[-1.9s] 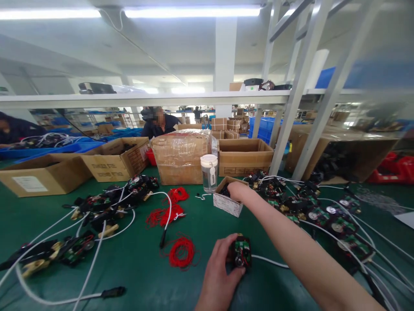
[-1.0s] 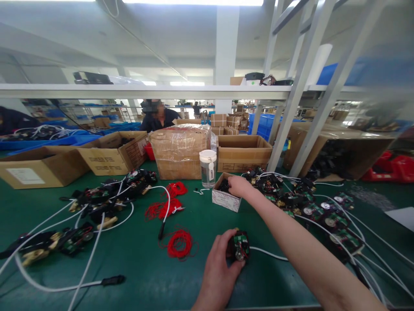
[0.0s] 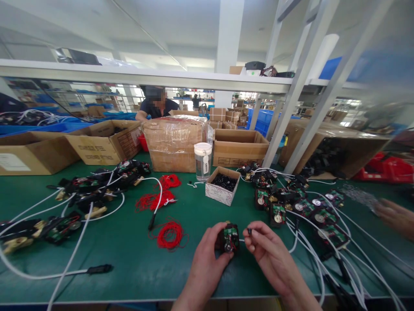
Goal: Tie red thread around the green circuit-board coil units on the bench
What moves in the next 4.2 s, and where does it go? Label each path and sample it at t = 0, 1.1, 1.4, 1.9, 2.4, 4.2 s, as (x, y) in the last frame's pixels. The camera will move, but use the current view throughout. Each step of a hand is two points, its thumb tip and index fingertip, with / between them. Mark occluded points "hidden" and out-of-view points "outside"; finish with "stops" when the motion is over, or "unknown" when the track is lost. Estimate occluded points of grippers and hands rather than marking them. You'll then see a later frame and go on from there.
green circuit-board coil unit with white cable: (62, 227) (62, 227) (62, 227) (62, 227) (62, 227) outside
small black plastic part: (250, 232) (236, 245) (233, 240) hidden hidden hidden
left hand: (226, 255)/(227, 225) (226, 255)/(229, 226) (225, 254)/(228, 226) (225, 252)/(227, 225) (226, 253)/(227, 225) (16, 253)/(26, 228)
right hand: (253, 231)/(250, 229) (235, 240)/(237, 247) (233, 239)/(235, 246) (235, 241)/(237, 243) (237, 240)/(238, 240) unknown

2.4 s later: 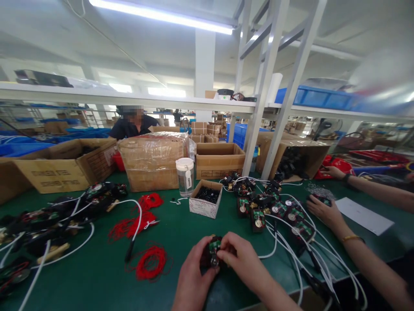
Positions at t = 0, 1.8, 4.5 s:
green circuit-board coil unit with white cable: (214, 251) hidden (239, 222)
green circuit-board coil unit with white cable: (13, 273) outside (166, 294)
left hand: (213, 270)/(213, 240) outside (163, 287)/(177, 261)

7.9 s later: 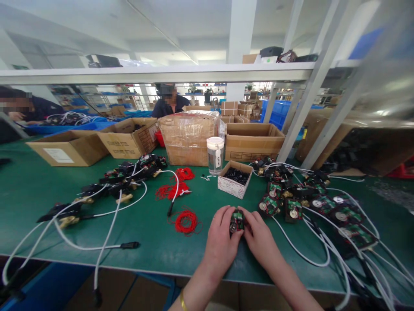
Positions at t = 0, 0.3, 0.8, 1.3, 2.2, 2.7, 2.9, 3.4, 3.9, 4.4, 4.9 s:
piece of red thread: hidden hidden hidden hidden (202, 212) (238, 222) (237, 220) (237, 220) (236, 221) (235, 228) (235, 239)
left hand: (234, 231)/(235, 209) (236, 232)/(235, 209) (187, 231)/(186, 223) (180, 225)/(182, 227) (200, 209)/(199, 217) (238, 219)/(237, 224) (235, 217)/(235, 222) (233, 215)/(232, 219) (227, 206)/(232, 217) (233, 232)/(234, 228) (226, 241)/(233, 222)
right hand: (246, 225)/(237, 208) (246, 225)/(238, 211) (250, 232)/(246, 220) (255, 232)/(251, 221) (255, 230)/(249, 221) (250, 221)/(236, 226) (252, 217)/(239, 220) (247, 219)/(242, 214) (247, 224)/(239, 211) (239, 225)/(236, 220) (243, 238)/(238, 242)

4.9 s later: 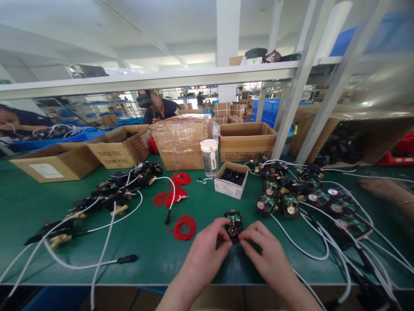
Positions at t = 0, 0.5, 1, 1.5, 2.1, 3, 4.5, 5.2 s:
piece of red thread: (235, 241) (232, 221) (232, 216) (231, 216) (231, 215) (233, 214) stops
left hand: (226, 244)/(232, 224) (223, 224)/(230, 214) (223, 218)/(229, 213) (221, 219)/(228, 212) (222, 216)/(227, 214) (226, 212)/(231, 214) stops
right hand: (243, 240)/(238, 244) (240, 221)/(235, 223) (239, 216)/(237, 220) (238, 214)/(236, 219) (238, 214)/(236, 220) (238, 214)/(237, 216) stops

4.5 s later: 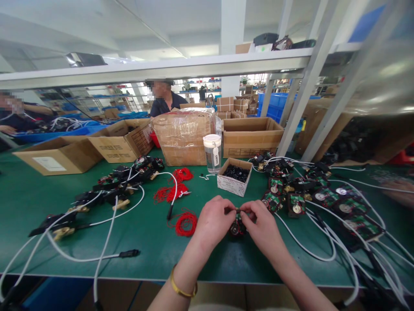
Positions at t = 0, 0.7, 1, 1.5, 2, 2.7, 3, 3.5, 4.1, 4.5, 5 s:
left hand: (232, 212)/(236, 212) (232, 212)/(236, 213) (232, 212)/(236, 213) (232, 211)/(236, 213) (231, 211)/(236, 213) (230, 212)/(234, 213) (228, 213)/(234, 212) (227, 210)/(231, 210) (227, 214)/(231, 210) stops

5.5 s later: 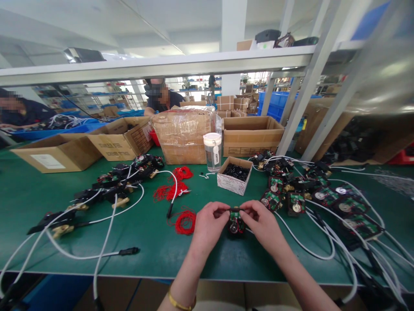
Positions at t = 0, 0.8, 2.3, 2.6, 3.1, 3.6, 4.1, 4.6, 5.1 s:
left hand: (227, 213)/(230, 210) (226, 211)/(229, 211) (228, 227)/(229, 209) (228, 230)/(229, 209) (231, 233)/(230, 210) (236, 234)/(231, 210) (229, 235)/(230, 211) (227, 230)/(229, 211) (226, 218)/(230, 209)
right hand: (243, 213)/(240, 211) (241, 212)/(236, 211) (248, 227)/(242, 212) (247, 230)/(242, 212) stops

